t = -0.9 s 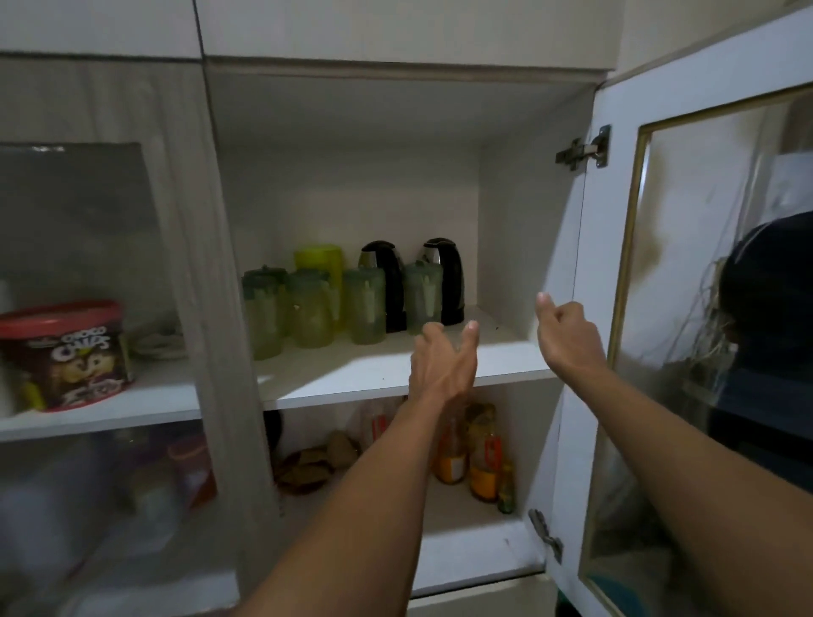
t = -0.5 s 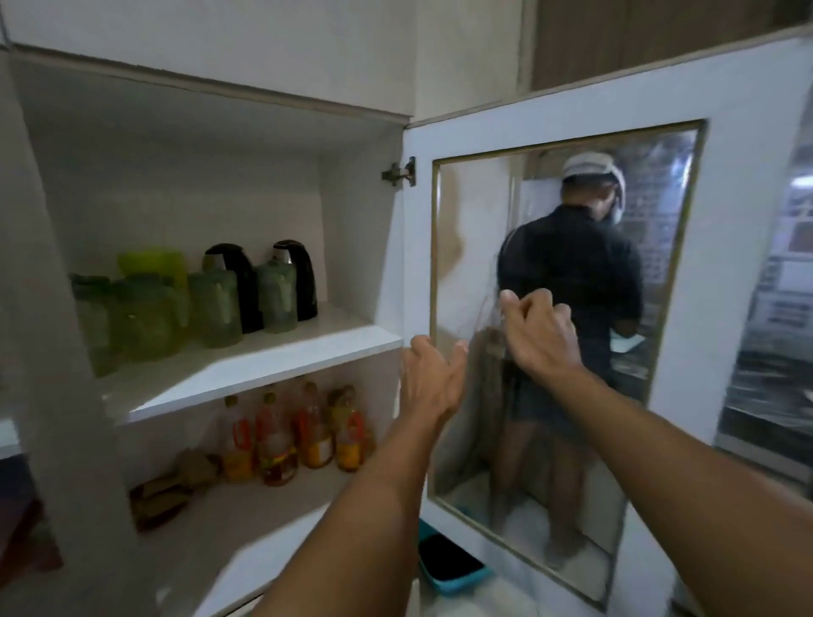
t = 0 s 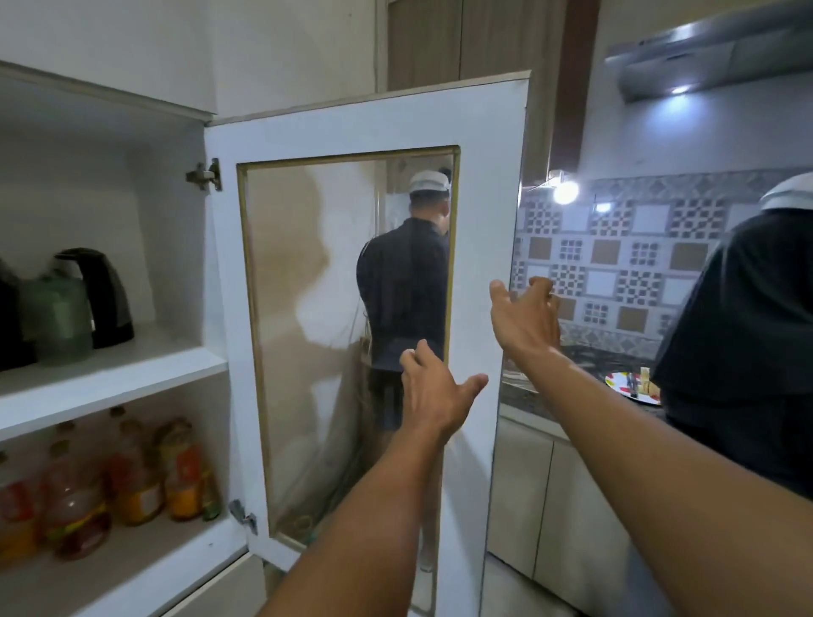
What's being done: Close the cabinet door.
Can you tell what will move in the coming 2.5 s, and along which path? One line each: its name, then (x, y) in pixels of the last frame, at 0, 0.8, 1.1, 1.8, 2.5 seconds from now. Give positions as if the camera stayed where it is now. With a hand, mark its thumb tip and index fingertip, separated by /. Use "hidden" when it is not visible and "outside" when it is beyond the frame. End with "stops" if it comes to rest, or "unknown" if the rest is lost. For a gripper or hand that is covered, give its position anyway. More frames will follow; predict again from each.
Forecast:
glass-panel wooden cabinet door: (349, 363) (310, 373) (191, 378) (58, 340) (59, 322)
left hand: (485, 370)/(420, 336) (477, 397)/(381, 348) (164, 479)/(149, 432) outside outside
right hand: (499, 280)/(529, 280) (430, 268)/(432, 321) (20, 291)/(121, 272) outside outside

